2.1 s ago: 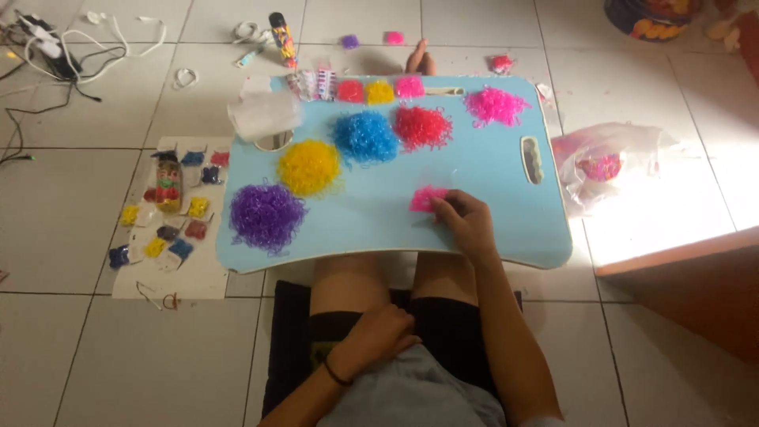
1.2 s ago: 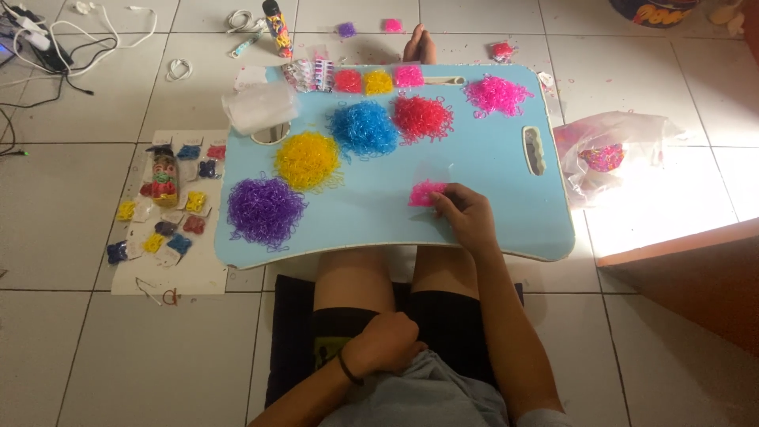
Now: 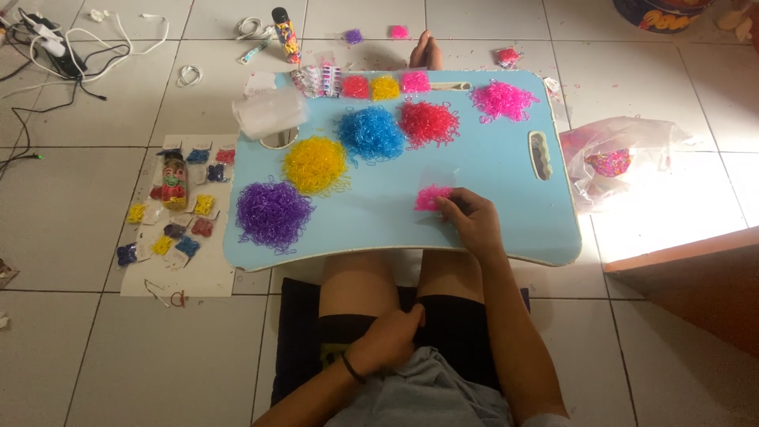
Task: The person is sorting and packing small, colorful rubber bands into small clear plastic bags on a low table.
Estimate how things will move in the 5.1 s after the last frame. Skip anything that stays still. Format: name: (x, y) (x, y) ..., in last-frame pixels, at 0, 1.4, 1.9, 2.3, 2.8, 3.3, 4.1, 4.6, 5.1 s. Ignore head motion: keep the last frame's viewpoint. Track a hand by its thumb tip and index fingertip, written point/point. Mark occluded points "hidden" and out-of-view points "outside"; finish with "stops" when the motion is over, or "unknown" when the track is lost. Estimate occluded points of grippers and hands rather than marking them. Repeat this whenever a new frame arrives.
left hand: (406, 342)/(418, 323) (430, 211)/(418, 175) (423, 206)/(420, 201) (423, 206)/(417, 201) (420, 206)/(417, 200) (420, 207)/(417, 198) (418, 212)/(416, 203) stops
right hand: (440, 202)/(438, 203) (441, 203)/(438, 201) (441, 202)/(437, 193) (460, 142)/(477, 119) (452, 132)/(476, 116) (465, 125)/(479, 112) (421, 172)/(423, 181) (427, 169)/(434, 177) (487, 116)/(489, 114)

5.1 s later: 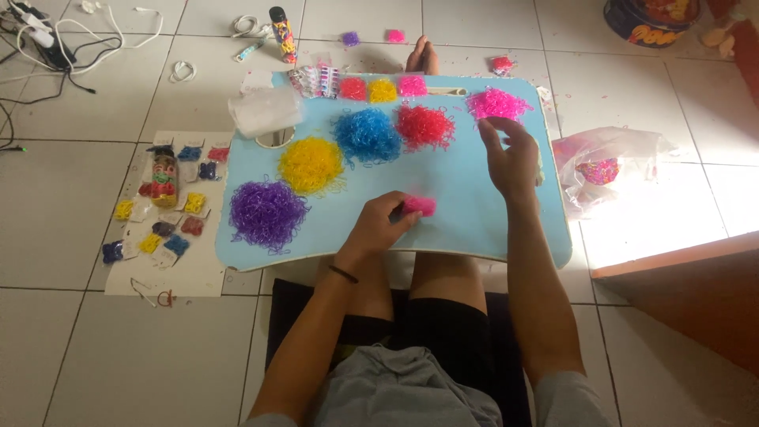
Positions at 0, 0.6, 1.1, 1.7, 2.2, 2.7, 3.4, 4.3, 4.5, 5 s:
right hand: (484, 122)/(486, 120) (472, 133)/(491, 118) (482, 133)/(493, 120) (487, 130)/(494, 119) (499, 132)/(498, 121) (502, 137)/(500, 130) (501, 140)/(499, 131) (502, 137)/(503, 127) (501, 140)/(500, 129) (489, 137)/(488, 131)

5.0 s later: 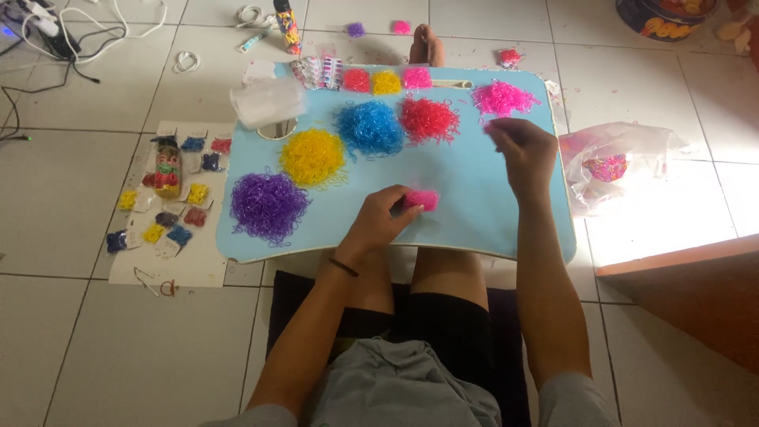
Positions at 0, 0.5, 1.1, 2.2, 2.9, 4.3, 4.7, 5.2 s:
pinch of pink rubber bands: (485, 125) (422, 178) hidden hidden hidden hidden hidden hidden
left hand: (418, 207)/(418, 201) (415, 208)/(414, 201) (413, 209)/(412, 201) (418, 208)/(415, 205) (424, 214)/(418, 194) (412, 198)/(415, 194) (412, 197)/(413, 193) (409, 196)/(407, 188)
right hand: (493, 129)/(492, 123) (431, 181)/(425, 179) (444, 177)/(433, 154) (431, 214)/(430, 207) (432, 214)/(432, 204) (439, 201)/(436, 196) stops

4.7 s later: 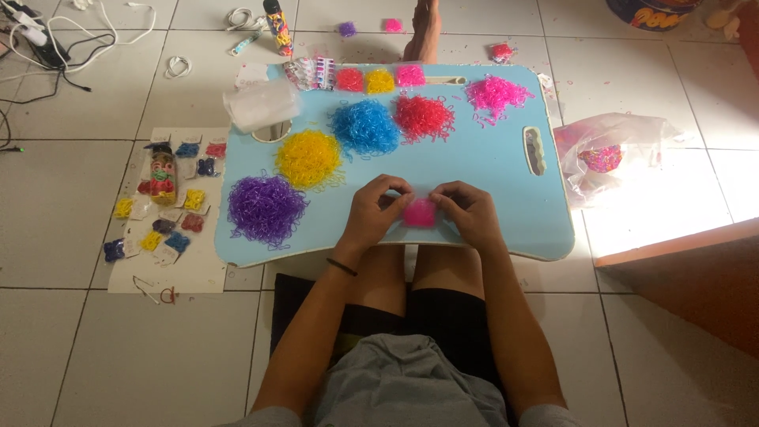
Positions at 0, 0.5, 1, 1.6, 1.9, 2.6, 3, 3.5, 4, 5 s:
small clear bag of pink rubber bands: (419, 212) (419, 210) (418, 207) (420, 218) (421, 223) (422, 215) (435, 200) (407, 67) (405, 72) (405, 76)
left hand: (409, 195)/(411, 191) (407, 194)/(405, 186) (411, 194)/(409, 191) (413, 201)/(413, 199) (416, 206)/(417, 204) (410, 197)/(410, 199) (390, 181)/(393, 185) (399, 185)/(397, 182) (400, 186)/(399, 183) (404, 194)/(406, 199)
right hand: (438, 200)/(435, 196) (438, 199)/(439, 194) (435, 199)/(433, 192) (431, 206)/(429, 200) (431, 210)/(430, 207) (434, 199)/(434, 197) (453, 184)/(452, 185) (423, 49)/(422, 46) (416, 52)/(417, 45) (446, 201)/(446, 208)

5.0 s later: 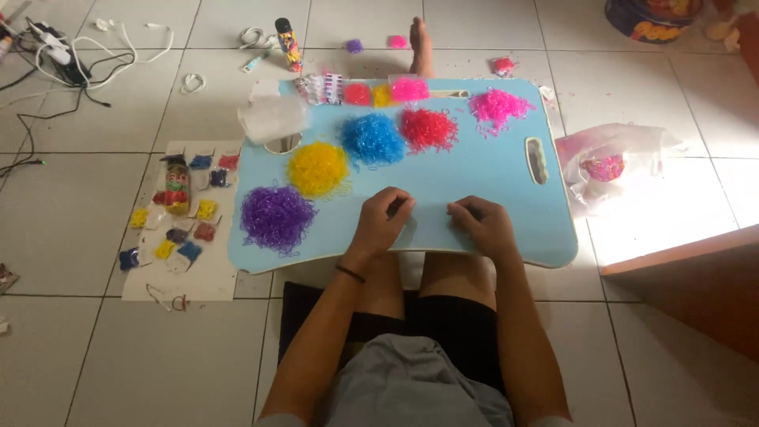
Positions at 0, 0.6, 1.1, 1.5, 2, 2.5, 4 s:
left hand: (410, 200)/(412, 204) (412, 196)/(413, 198) (256, 112)/(256, 108) (260, 109)/(261, 108) (257, 107)/(259, 107) (261, 108)/(261, 108) (243, 75)/(243, 77)

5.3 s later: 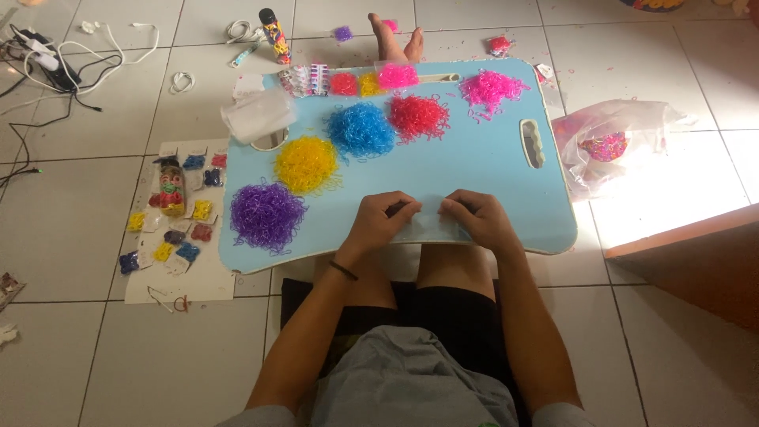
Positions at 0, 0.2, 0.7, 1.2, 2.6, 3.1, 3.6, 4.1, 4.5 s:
empty small clear plastic bag: (429, 215) (430, 210) (426, 203) (424, 198) (426, 206) (427, 206) (430, 208) (432, 209) (436, 201)
left hand: (417, 203)/(418, 212) (410, 199)/(414, 203) (398, 188)/(403, 202) (406, 191)/(406, 199) (402, 188)/(399, 190) (407, 197)/(405, 199) (413, 203)/(415, 206) (406, 200)/(422, 196) (410, 202)/(424, 188)
right hand: (446, 204)/(442, 210) (454, 195)/(445, 207) (456, 194)/(448, 196) (435, 215)/(436, 189) (452, 202)/(449, 186) (450, 205)/(445, 188) (450, 204)/(446, 188) (448, 205)/(444, 188) (437, 215)/(443, 175)

